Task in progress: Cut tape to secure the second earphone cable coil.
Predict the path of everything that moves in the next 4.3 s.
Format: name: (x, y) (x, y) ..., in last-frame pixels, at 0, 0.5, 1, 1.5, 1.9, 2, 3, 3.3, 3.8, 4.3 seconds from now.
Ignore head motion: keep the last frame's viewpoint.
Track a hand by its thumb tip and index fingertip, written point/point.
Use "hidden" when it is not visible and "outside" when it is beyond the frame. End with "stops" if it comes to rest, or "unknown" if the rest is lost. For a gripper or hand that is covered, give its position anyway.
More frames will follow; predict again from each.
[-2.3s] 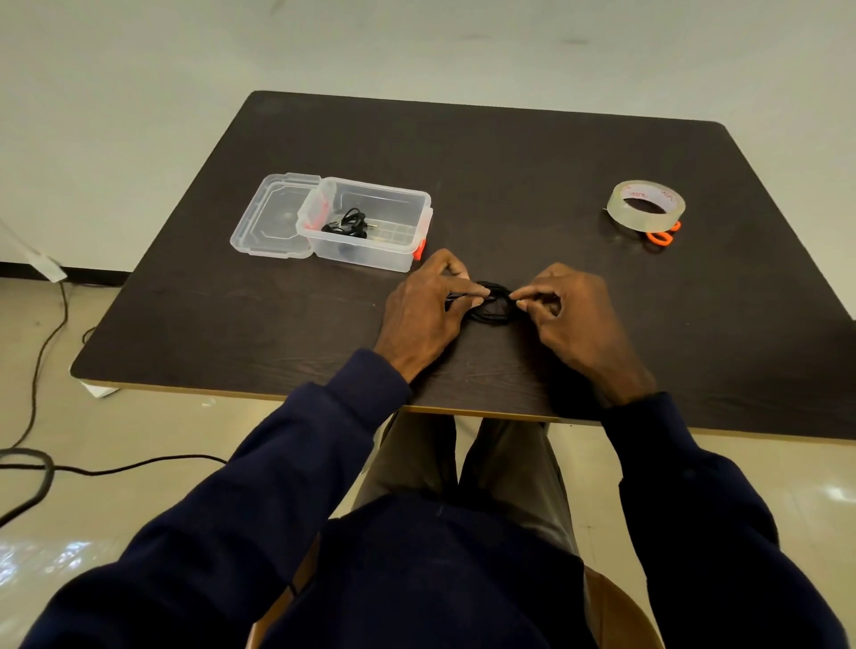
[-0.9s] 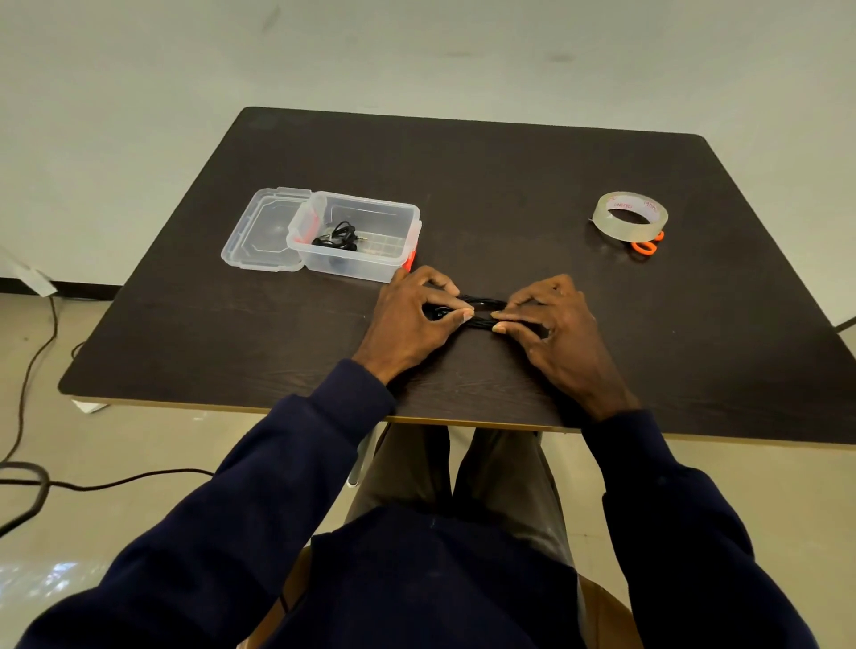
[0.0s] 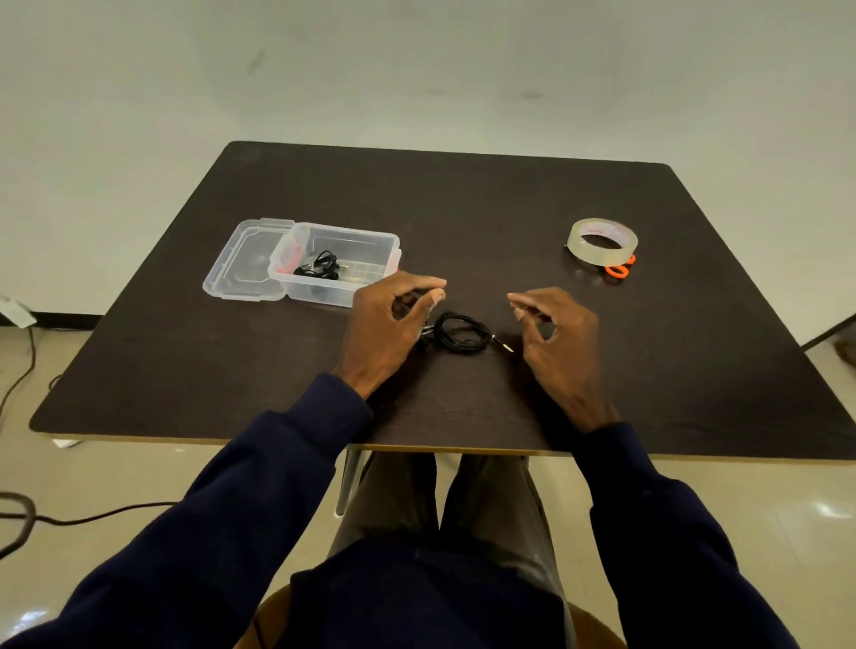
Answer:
roll of clear tape: (602, 242) (603, 238) (511, 257) (481, 253) (471, 243) (476, 241) (473, 263) (477, 257) (478, 261) (486, 257)
orange-handled scissors: (617, 266) (617, 266) (617, 266) (617, 266) (617, 266) (617, 266) (617, 266) (617, 266) (617, 266) (577, 254)
left hand: (435, 294)/(437, 281) (519, 267)/(521, 252) (473, 254)/(477, 226) (446, 235)/(456, 227) (441, 250)/(429, 228) (437, 244)/(430, 229) (442, 236)/(451, 234) (442, 226)/(449, 227) (455, 196)/(457, 203) (479, 188)/(476, 197)
right hand: (523, 311)/(516, 293) (588, 264)/(595, 247) (514, 290)/(510, 272) (488, 284)/(492, 258) (467, 271)/(478, 236) (466, 271)/(479, 236) (480, 300)/(483, 280) (479, 295)/(484, 272) (481, 300)/(487, 272) (565, 267)/(571, 279)

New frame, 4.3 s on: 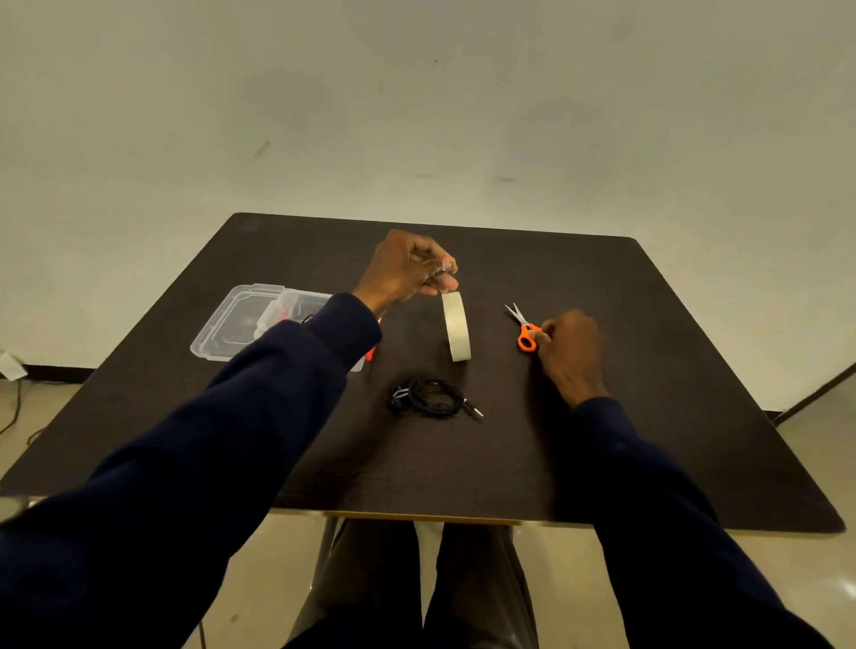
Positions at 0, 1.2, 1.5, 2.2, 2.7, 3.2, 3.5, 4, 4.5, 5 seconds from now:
roll of clear tape: (456, 325) (455, 326) (454, 325) (480, 324) (489, 322) (500, 322) (483, 317) (475, 325) stops
orange-handled scissors: (527, 329) (496, 340) (496, 340) (496, 340) (496, 340) (496, 340) (496, 340) (496, 340) (511, 323) (515, 316)
left hand: (450, 263)/(449, 270) (454, 264)/(456, 268) (437, 258)/(440, 263) (436, 258)/(445, 263) (435, 260)/(444, 264) (450, 278)/(458, 277) (439, 273)/(443, 278) (437, 275)/(441, 282) (444, 273)/(447, 281) (455, 272)/(459, 277)
right hand: (537, 333)/(544, 344) (465, 317)/(475, 276) (464, 305)/(465, 292) (463, 320)/(454, 312) (467, 314)/(449, 323) (472, 324)/(452, 333) (458, 323)/(431, 332) (514, 307)/(484, 351) (519, 338)/(518, 340) (524, 347)/(534, 335)

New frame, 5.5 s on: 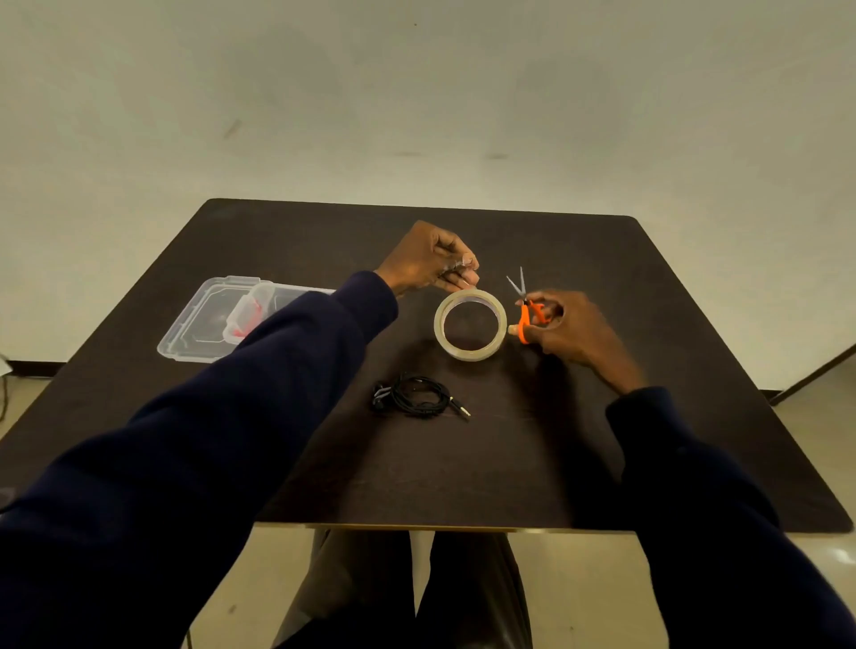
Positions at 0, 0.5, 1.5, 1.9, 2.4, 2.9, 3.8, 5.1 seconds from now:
roll of clear tape: (471, 324) (473, 326) (473, 325) (458, 322) (453, 322) (501, 304) (568, 301) (568, 301)
orange-handled scissors: (528, 308) (512, 296) (509, 291) (519, 311) (577, 325) stops
small strip of clear tape: hidden hidden (472, 266) (440, 266) (410, 271) (415, 270) (400, 323) (409, 375)
left hand: (469, 262)/(472, 266) (476, 264)/(479, 266) (477, 255)/(480, 259) (441, 256)/(448, 257) (418, 264)/(423, 263) (422, 258)/(428, 259) (415, 314)/(420, 310) (389, 386)/(399, 375)
right hand: (512, 329)/(518, 302) (518, 310)/(507, 291) (516, 299)/(503, 287) (529, 326)/(541, 311) (459, 337)/(458, 313) (503, 324)/(508, 314) (516, 299)/(512, 307) (418, 374)/(409, 364)

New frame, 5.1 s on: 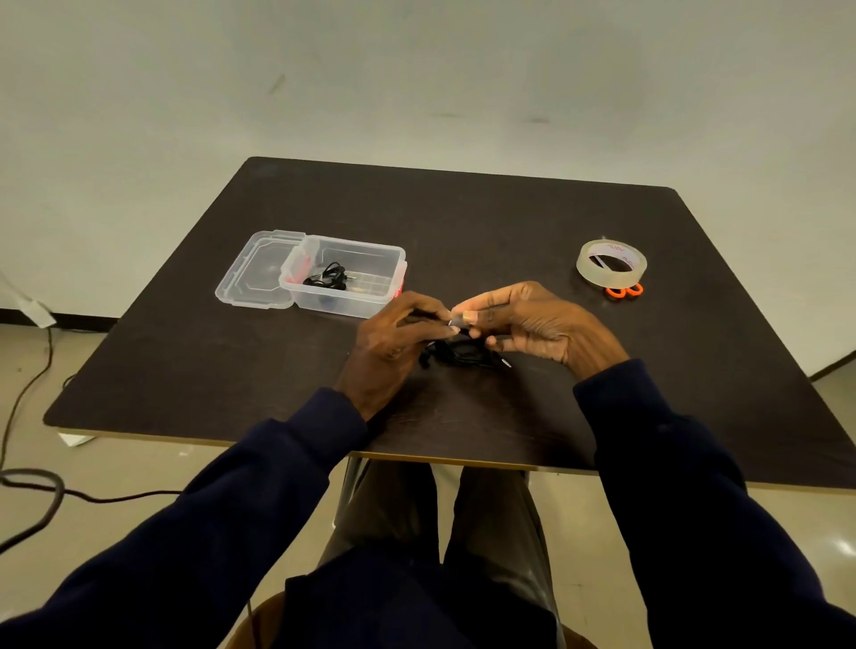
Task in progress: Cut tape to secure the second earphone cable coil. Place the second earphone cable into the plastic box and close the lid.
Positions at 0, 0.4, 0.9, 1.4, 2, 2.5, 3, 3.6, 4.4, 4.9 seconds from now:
black coiled earphone cable: (461, 351) (461, 351) (467, 349) (458, 347) (453, 343) (447, 343) (449, 340) (445, 320) (349, 253) (384, 281)
clear plastic box with orange latches: (344, 276) (344, 276) (344, 276) (344, 276) (344, 276) (344, 276) (344, 276) (344, 276) (355, 283) (377, 287)
small strip of clear tape: (457, 324) (476, 327) (465, 339) (455, 333) (450, 324) (447, 326) (437, 325) hidden hidden hidden
left hand: (437, 335)/(448, 323) (432, 323)/(433, 300) (459, 339)/(460, 323) (451, 325)/(457, 327) (445, 321)/(451, 321) (442, 323)/(442, 316) (440, 318)/(442, 312) (406, 305)/(411, 300) (298, 285)/(300, 289) (336, 296)/(330, 290)
right hand: (468, 322)/(456, 315) (479, 317)/(477, 315) (469, 334)/(468, 322) (463, 332)/(468, 303) (470, 328)/(468, 319) (458, 329)/(455, 320) (456, 324)/(453, 314) (453, 300)/(453, 293) (377, 247)/(384, 237) (414, 270)/(412, 262)

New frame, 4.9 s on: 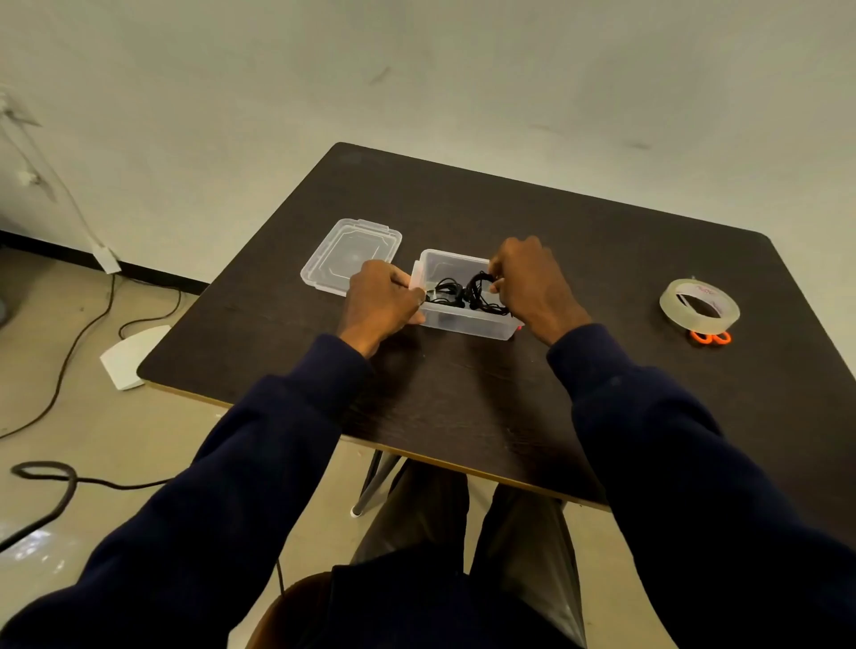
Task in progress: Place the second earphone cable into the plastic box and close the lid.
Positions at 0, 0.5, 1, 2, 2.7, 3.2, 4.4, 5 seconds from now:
black coiled earphone cable: (487, 293) (494, 298) (491, 292) (525, 320) stops
clear plastic box with orange latches: (465, 294) (475, 296) (473, 296) (511, 312) (486, 322) (486, 322) (499, 331) (501, 329)
clear plastic lid: (350, 256) (350, 256) (350, 256) (418, 271) (486, 282) (487, 297) (501, 311) (502, 309)
left hand: (421, 296)/(418, 290) (429, 295)/(424, 292) (403, 282)/(404, 277) (373, 283)/(377, 288) (440, 303)/(444, 291) (438, 297)/(423, 272) (437, 308)/(437, 297) (452, 298)/(441, 301)
right hand: (498, 281)/(497, 273) (507, 286)/(504, 272) (486, 302)/(485, 276) (555, 312)/(550, 286) (579, 248)/(541, 281) (540, 306)/(546, 292) (547, 319)/(553, 329) (552, 306)/(570, 316)

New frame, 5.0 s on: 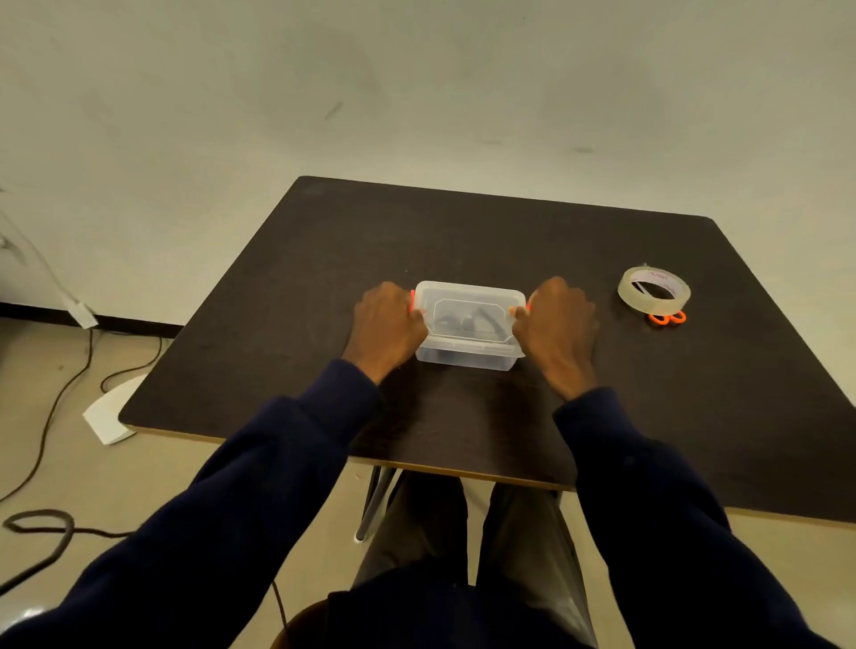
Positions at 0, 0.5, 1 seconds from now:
clear plastic box with orange latches: (468, 335) (474, 304) (486, 259)
clear plastic lid: (468, 316) (473, 288) (487, 245)
left hand: (420, 311)/(410, 315) (456, 316)/(423, 262) (471, 269)/(440, 225)
right hand: (513, 308)/(532, 315) (512, 286)/(515, 306) (524, 241)/(526, 264)

